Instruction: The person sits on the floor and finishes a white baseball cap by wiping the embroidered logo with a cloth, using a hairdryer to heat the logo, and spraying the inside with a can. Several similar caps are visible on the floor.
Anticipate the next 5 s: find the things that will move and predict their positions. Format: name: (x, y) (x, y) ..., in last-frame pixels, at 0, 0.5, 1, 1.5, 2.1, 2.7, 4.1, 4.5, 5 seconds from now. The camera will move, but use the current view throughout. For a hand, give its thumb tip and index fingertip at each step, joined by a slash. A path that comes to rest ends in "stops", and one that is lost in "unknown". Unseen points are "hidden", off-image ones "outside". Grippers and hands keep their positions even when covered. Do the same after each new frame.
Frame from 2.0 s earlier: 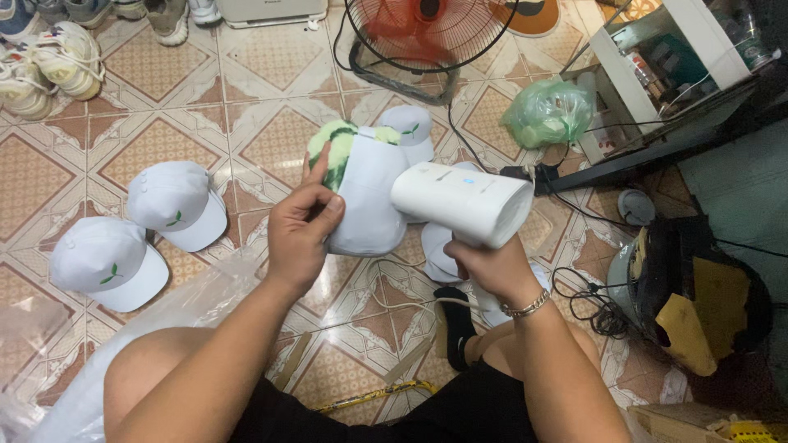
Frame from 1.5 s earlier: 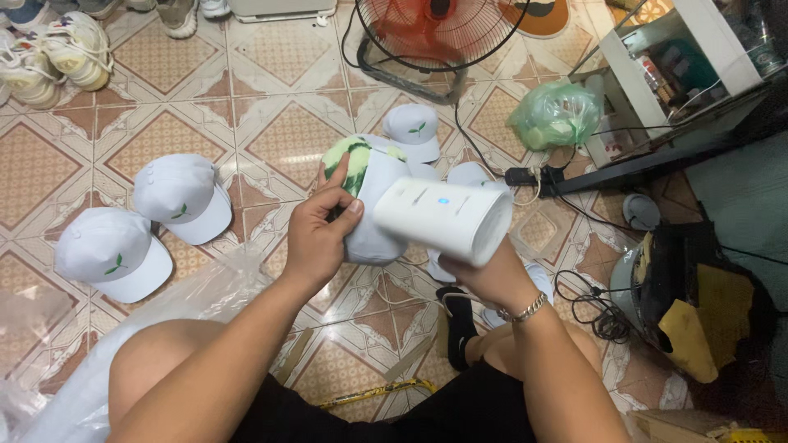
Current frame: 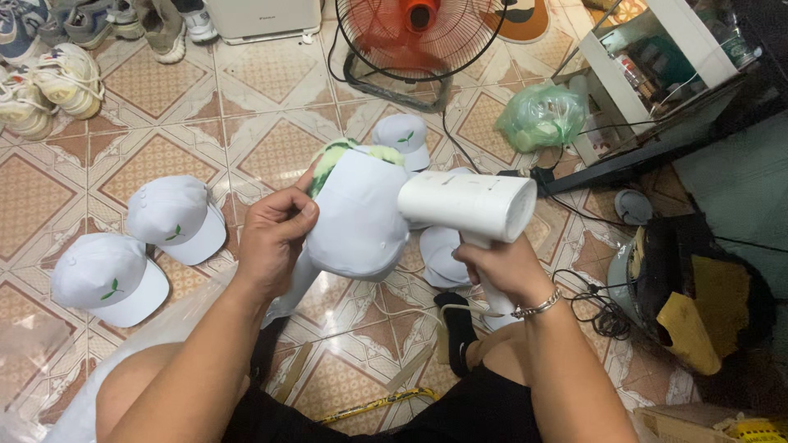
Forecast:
white baseball cap with green sprout logo: (357, 219) (356, 218) (355, 219) (354, 224) (380, 239) (380, 246) (376, 167) (326, 142) (311, 168)
white handheld steamer (hairdryer): (468, 207) (470, 204) (463, 210) (458, 224) (513, 185) (517, 183) (485, 210) (449, 204) (409, 233)
bundle of multicolored cloths: (339, 156) (337, 155) (336, 157) (344, 161) (391, 130) (411, 136) (394, 227) hidden hidden
left hand: (315, 208)/(315, 213) (312, 208)/(312, 213) (312, 210)/(312, 215) (315, 212)/(314, 216) (298, 196)/(311, 194) (322, 201)/(351, 188) (373, 211)/(383, 201) (279, 172)/(294, 170) (286, 175)/(284, 175)
right hand: (457, 258)/(462, 244) (460, 254)/(464, 243) (456, 260)/(461, 250) (458, 266)/(458, 246) (476, 212)/(470, 191) (471, 210)/(473, 208) (412, 216)/(418, 210) (419, 238)/(419, 236) (396, 262)/(404, 246)

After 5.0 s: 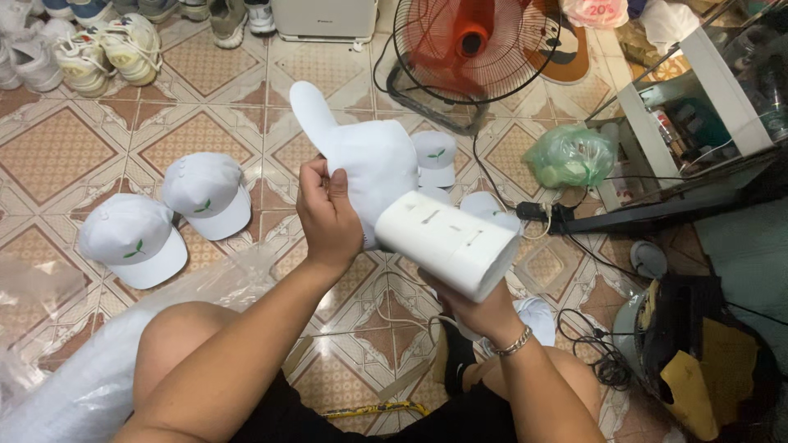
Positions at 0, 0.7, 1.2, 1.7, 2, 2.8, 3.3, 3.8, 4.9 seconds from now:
white baseball cap with green sprout logo: (363, 166) (369, 164) (371, 171) (375, 181) (376, 181) (378, 174) (392, 167) (433, 190) (376, 184)
white handheld steamer (hairdryer): (447, 244) (448, 242) (479, 218) (474, 238) (478, 233) (476, 233) (543, 197) (557, 203) (492, 226)
bundle of multicolored cloths: hidden hidden (377, 245) (388, 261) (391, 261) (391, 255) (433, 247) (485, 287) hidden
left hand: (340, 169)/(337, 169) (348, 174)/(342, 174) (352, 175)/(348, 181) (345, 179)/(343, 181) (346, 182)/(343, 184) (348, 183)/(345, 186) (332, 174)/(335, 170) (313, 157)/(384, 153) (373, 232)/(376, 191)
right hand: (430, 269)/(439, 255) (433, 268)/(441, 263) (447, 256)/(452, 252) (455, 269)/(461, 262) (452, 272)/(459, 265) (452, 267)/(454, 262) (505, 215)/(493, 217) (521, 213)/(496, 196) (456, 254)/(461, 255)

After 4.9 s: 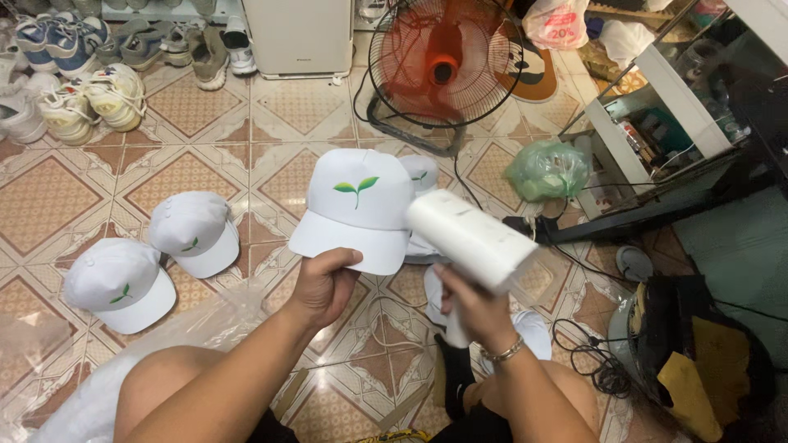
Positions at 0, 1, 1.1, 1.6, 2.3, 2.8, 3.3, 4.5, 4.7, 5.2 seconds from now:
white baseball cap with green sprout logo: (356, 209) (358, 214) (367, 215) (385, 230) (366, 219) stops
white handheld steamer (hairdryer): (472, 240) (471, 231) (506, 213) (511, 218) (490, 231) (479, 245) (492, 235) (493, 231) (483, 240) (490, 231)
left hand: (356, 256)/(357, 216) (357, 278)/(371, 253) (354, 273)/(368, 243) (354, 277)/(376, 230) (334, 284)/(350, 264) (332, 285)/(355, 264) (338, 288)/(363, 268) (333, 286)/(349, 273) (332, 287)/(353, 268) (326, 284)/(347, 263)
right hand: (439, 270)/(444, 271) (448, 261)/(454, 260) (467, 242)/(473, 244) (473, 239)/(477, 209) (464, 270)/(467, 262) (463, 280)/(468, 272) (465, 275)/(470, 275) (469, 275)/(472, 268) (466, 278)/(469, 267) (467, 278)/(469, 275)

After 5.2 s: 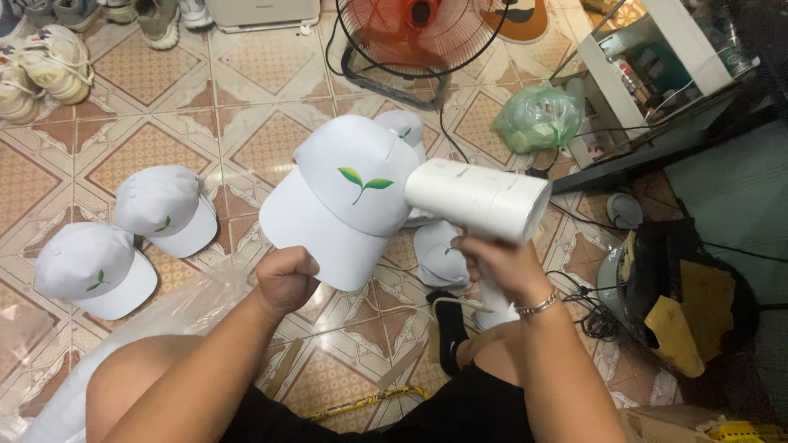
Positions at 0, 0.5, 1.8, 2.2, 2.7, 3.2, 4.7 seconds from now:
white handheld steamer (hairdryer): (478, 201) (463, 217) (466, 212) (451, 224) (463, 208) (507, 186) (470, 205)
left hand: (308, 265)/(329, 242) (311, 264)/(322, 254) (306, 259)/(333, 220) (311, 261)/(334, 225) (318, 267)/(343, 231) (305, 259)/(330, 221) (330, 272)/(336, 272)
right hand: (455, 251)/(458, 247) (452, 255)/(455, 246) (450, 256)/(455, 242) (441, 260)/(446, 249) (440, 253)/(444, 247) (473, 224)/(479, 220) (440, 252)/(443, 248)

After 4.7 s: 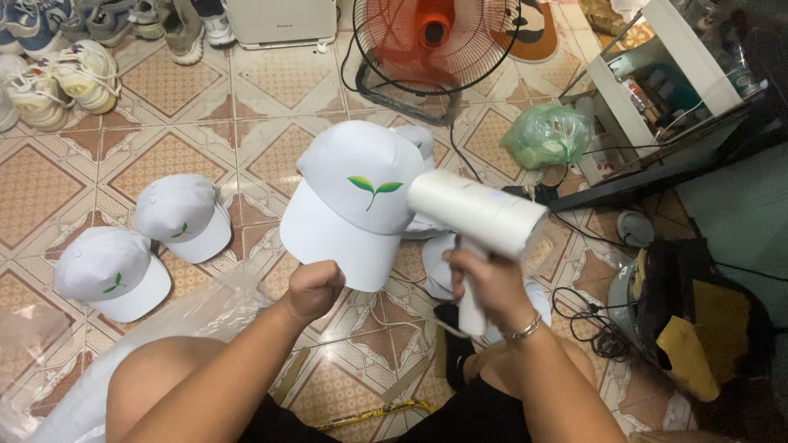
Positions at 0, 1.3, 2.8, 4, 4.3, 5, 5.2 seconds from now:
white baseball cap with green sprout logo: (352, 201) (342, 205) (350, 206) (277, 190) (304, 187) (422, 350) (415, 434)
white handheld steamer (hairdryer): (478, 214) (480, 216) (468, 217) (365, 344) (348, 337) hidden hidden
left hand: (339, 277)/(345, 278) (314, 262)/(339, 212) (343, 276)/(355, 266) (271, 214)/(289, 203) (266, 224)/(290, 191) outside/(445, 375) outside/(421, 442)
right hand: (447, 260)/(451, 257) (450, 256)/(453, 253) (441, 260)/(444, 260) (375, 365)/(377, 350) (349, 353)/(350, 342) (461, 433)/(482, 441) outside

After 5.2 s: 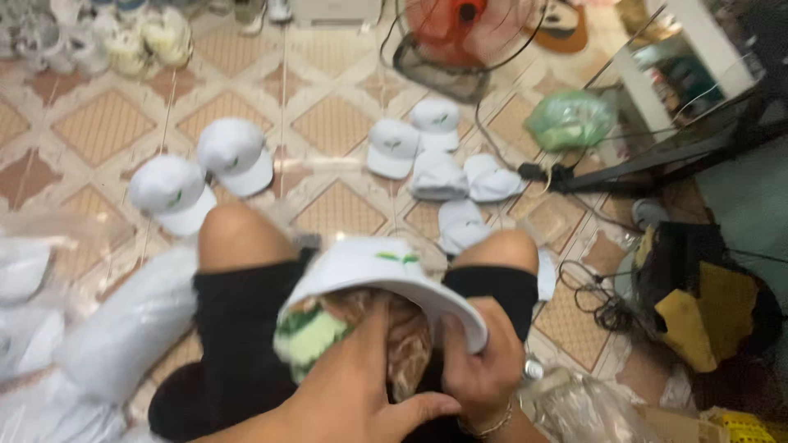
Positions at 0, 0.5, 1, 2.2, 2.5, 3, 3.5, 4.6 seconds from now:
white baseball cap with green sprout logo: (382, 281) (376, 317) (439, 289) (412, 261) (382, 241) (359, 234) (311, 215) (276, 291)
bundle of multicolored cloths: (351, 338) (343, 366) (342, 396) (381, 310) (381, 310) (381, 310) (381, 310) hidden
metal spray can: (532, 370) (532, 370) (532, 370) (532, 370) (532, 370) (519, 380) (580, 364) (443, 397)
left hand: (432, 405)/(387, 298) (394, 426)/(389, 343) (356, 418)/(344, 385) (400, 323)/(409, 275) (320, 276)/(365, 229) (265, 308)/(357, 235) (361, 298)/(364, 272) (200, 442)/(301, 273)
right hand: (448, 312)/(448, 308) (423, 319)/(425, 324) (482, 284)/(486, 281) (428, 339)/(431, 318) (552, 340)/(582, 335) (502, 364)/(538, 380) (591, 342)/(650, 316) (420, 377)/(452, 320)

